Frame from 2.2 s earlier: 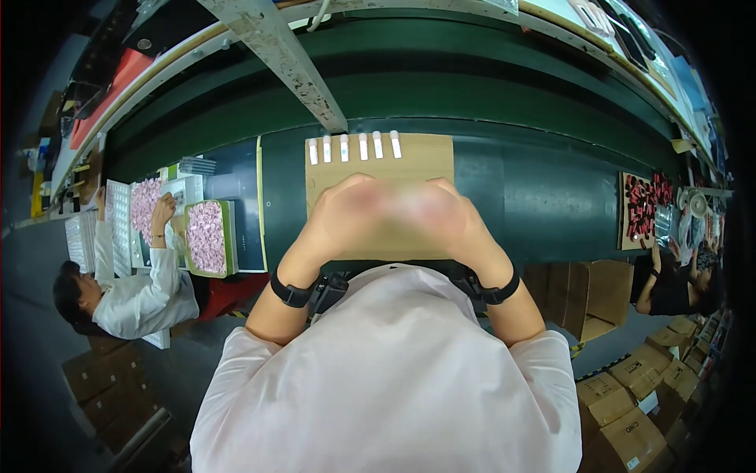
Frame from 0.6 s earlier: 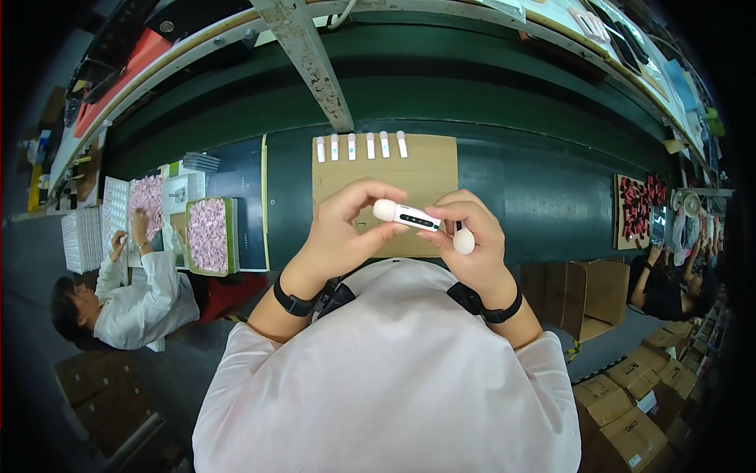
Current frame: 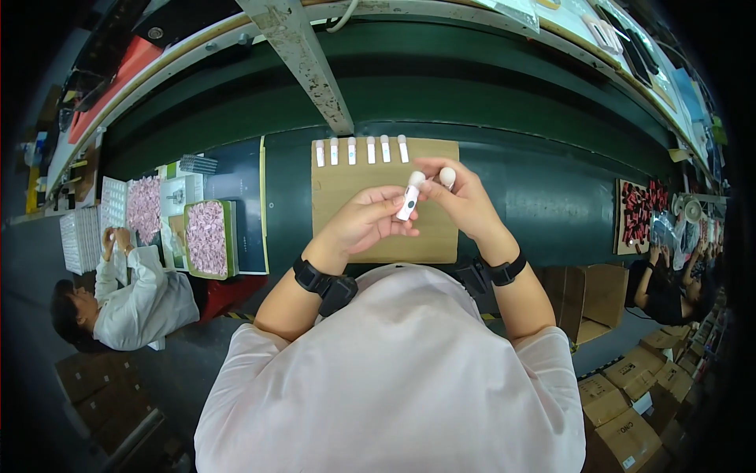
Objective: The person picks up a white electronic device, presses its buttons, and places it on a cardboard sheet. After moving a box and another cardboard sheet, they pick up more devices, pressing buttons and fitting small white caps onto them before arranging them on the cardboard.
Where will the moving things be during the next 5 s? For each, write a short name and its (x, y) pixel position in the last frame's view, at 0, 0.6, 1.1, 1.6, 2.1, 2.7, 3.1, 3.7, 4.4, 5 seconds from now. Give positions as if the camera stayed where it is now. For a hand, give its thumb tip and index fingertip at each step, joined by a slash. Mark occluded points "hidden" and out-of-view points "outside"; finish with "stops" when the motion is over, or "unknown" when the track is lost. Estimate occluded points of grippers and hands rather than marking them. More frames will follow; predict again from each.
small white electronic device: (410, 196) (420, 156) (420, 149) stops
small white electronic device: (446, 179) (429, 138) (424, 153) (426, 206) (438, 237) (435, 246) (433, 235) (450, 193) (434, 144) (421, 146)
left hand: (396, 195)/(416, 198) (371, 215)/(371, 210) (373, 197)/(374, 192) (408, 213)/(405, 197) (409, 239)/(411, 225) (403, 245)/(408, 241) (400, 234)/(407, 231) (411, 179)/(414, 152) (414, 170)/(423, 135) (422, 216)/(429, 190)
right hand: (424, 185)/(419, 171) (420, 145)/(425, 140) (424, 162)/(421, 150) (421, 218)/(426, 198) (426, 243)/(434, 224) (425, 250)/(428, 233) (425, 241)/(425, 216) (441, 187)/(444, 181) (425, 149)/(435, 145) (486, 242)/(491, 241)

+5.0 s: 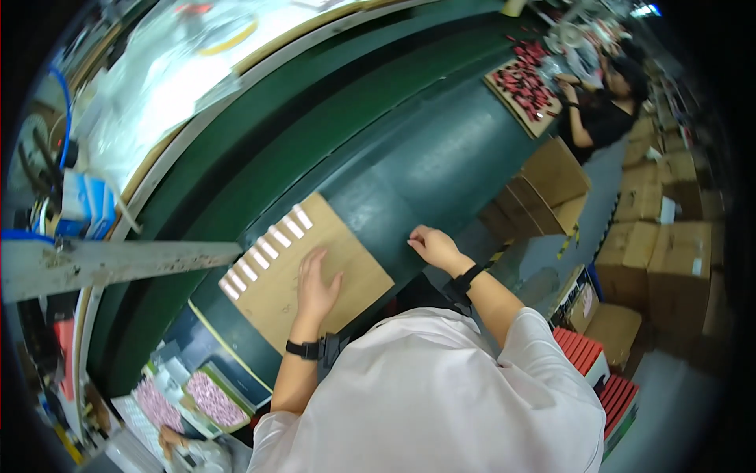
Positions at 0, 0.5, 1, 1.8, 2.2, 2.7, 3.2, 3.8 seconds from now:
left hand: (338, 274)/(324, 251) (407, 244)/(401, 227) (491, 198)/(487, 192) (492, 150)/(490, 150) (503, 131)/(498, 135) (506, 124)/(500, 133) (506, 123)/(502, 130) (500, 129)/(496, 139)
right hand: (410, 243)/(414, 238) (477, 265)/(478, 263) (524, 266)/(524, 266) (558, 176)/(557, 175) (543, 96)/(542, 98) (534, 87)/(531, 93) (532, 90)/(527, 97) (528, 93)/(525, 101)

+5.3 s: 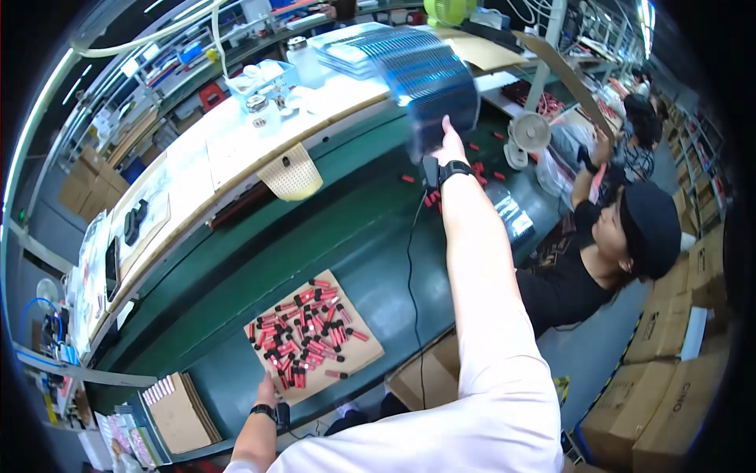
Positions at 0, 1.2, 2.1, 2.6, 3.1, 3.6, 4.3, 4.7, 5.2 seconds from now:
cardboard sheet with red devices: (311, 335) (292, 339) stops
clear plastic tray: (428, 90) (413, 60) (388, 38) hidden hidden hidden hidden hidden hidden
left hand: (265, 370)/(272, 376) (281, 336)/(268, 326) (248, 386)/(237, 378) (274, 383)/(264, 373) (286, 378)/(285, 370) (399, 471)/(401, 469) outside outside outside
right hand: (438, 115)/(424, 119) (435, 80)/(432, 77) (398, 37)/(402, 38) (386, 89)/(396, 82) (364, 411)/(375, 392) outside outside outside outside

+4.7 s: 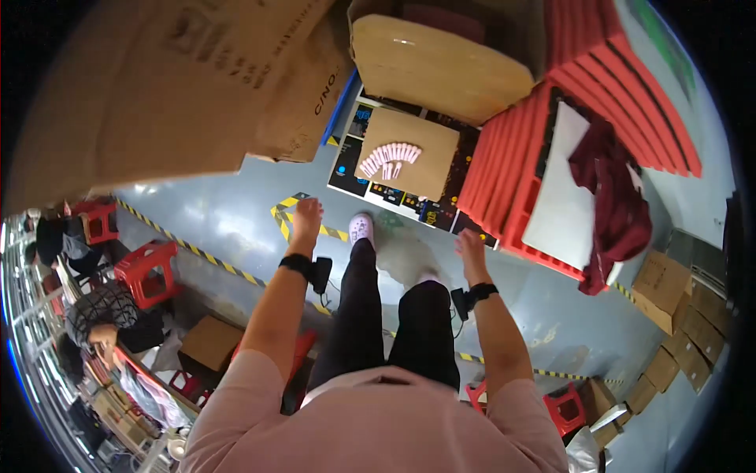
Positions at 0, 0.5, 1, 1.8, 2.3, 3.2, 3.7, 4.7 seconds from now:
cardboard stack with fanned pink devices: (408, 154) (408, 154) (408, 157) (407, 158) (413, 154) (529, 356) (510, 424) (467, 462)
left hand: (316, 202)/(318, 202) (350, 142)/(349, 150) (359, 143)/(366, 151) (342, 161)/(348, 167) (349, 136)/(354, 143) (548, 292)/(537, 299) (537, 398)/(528, 397) (491, 449)/(485, 445)
right hand: (461, 234)/(459, 231) (476, 181)/(467, 183) (467, 170)/(460, 174) (458, 163)/(446, 171) (454, 178)/(439, 178) (504, 377)/(503, 361) (467, 438)/(473, 426) (429, 465)/(436, 457)

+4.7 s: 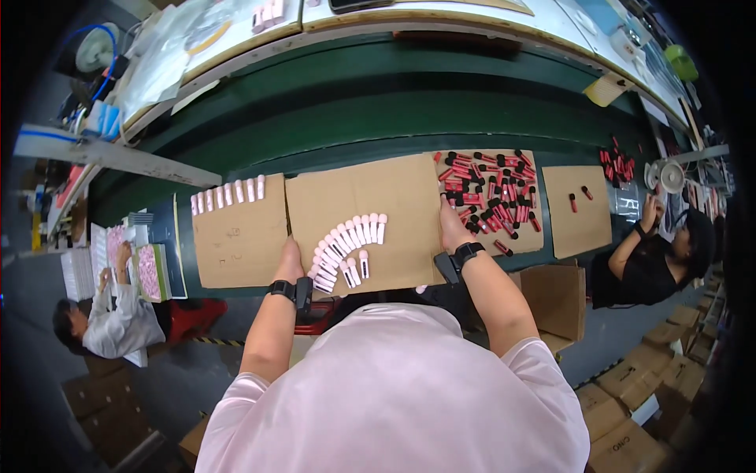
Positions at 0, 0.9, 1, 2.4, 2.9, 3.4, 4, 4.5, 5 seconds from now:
cardboard stack with fanned pink devices: (365, 225) (358, 224) (361, 221) (364, 211) (359, 211) (365, 211) (359, 208) stops
left hand: (295, 234)/(310, 233) (290, 231)/(307, 231) (289, 231)/(306, 231) (290, 221)/(307, 223) (287, 221)/(303, 224) (280, 218)/(293, 219) (293, 249)/(291, 240) (202, 279)/(207, 277) (208, 243)/(205, 239)
right hand: (441, 194)/(421, 201) (444, 199)/(428, 203) (444, 199)/(429, 203) (436, 190)/(418, 197) (434, 189)/(415, 200) (437, 200)/(434, 203) (448, 226)/(441, 226) (308, 245)/(305, 238) (287, 226)/(302, 220)

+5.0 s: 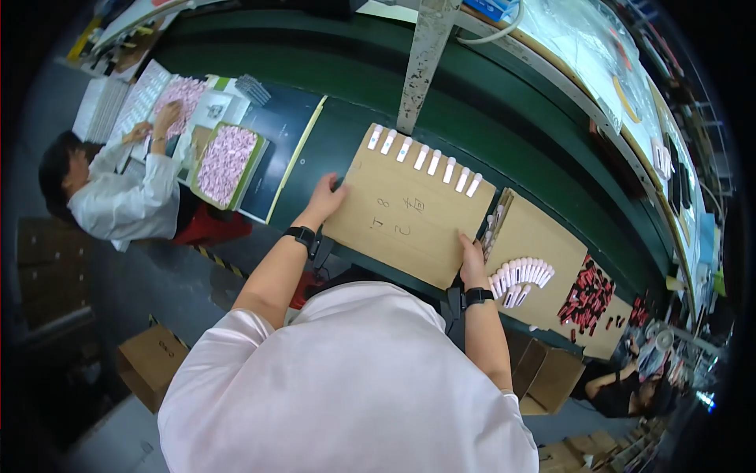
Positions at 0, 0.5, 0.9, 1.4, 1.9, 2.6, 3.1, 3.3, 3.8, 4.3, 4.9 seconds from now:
cardboard stack with fanned pink devices: (534, 260) (534, 260) (534, 260) (534, 260) (534, 260) (520, 260) (520, 259) (517, 253) (516, 251) (521, 259) (521, 259)
cardboard stack with handwriting: (409, 207) (410, 208) (398, 205) (379, 193) (391, 194) stops
left hand: (345, 183)/(335, 173) (364, 193)/(350, 185) (351, 188)/(339, 181) (329, 177)/(324, 174) (330, 159)/(321, 141) (466, 256)/(457, 257) (467, 257)/(455, 257) (464, 252)/(453, 252) (448, 252)/(438, 251) (438, 270)/(433, 264) (459, 287)/(456, 273)
right hand: (460, 233)/(462, 229) (457, 233)/(460, 232) (445, 229)/(448, 227) (423, 218)/(436, 221) (502, 270)/(515, 265) (535, 314)/(522, 313) (532, 312)/(522, 309) (531, 307)/(521, 305) (534, 305)/(544, 305) (526, 277)/(535, 270) (528, 281)/(538, 271)

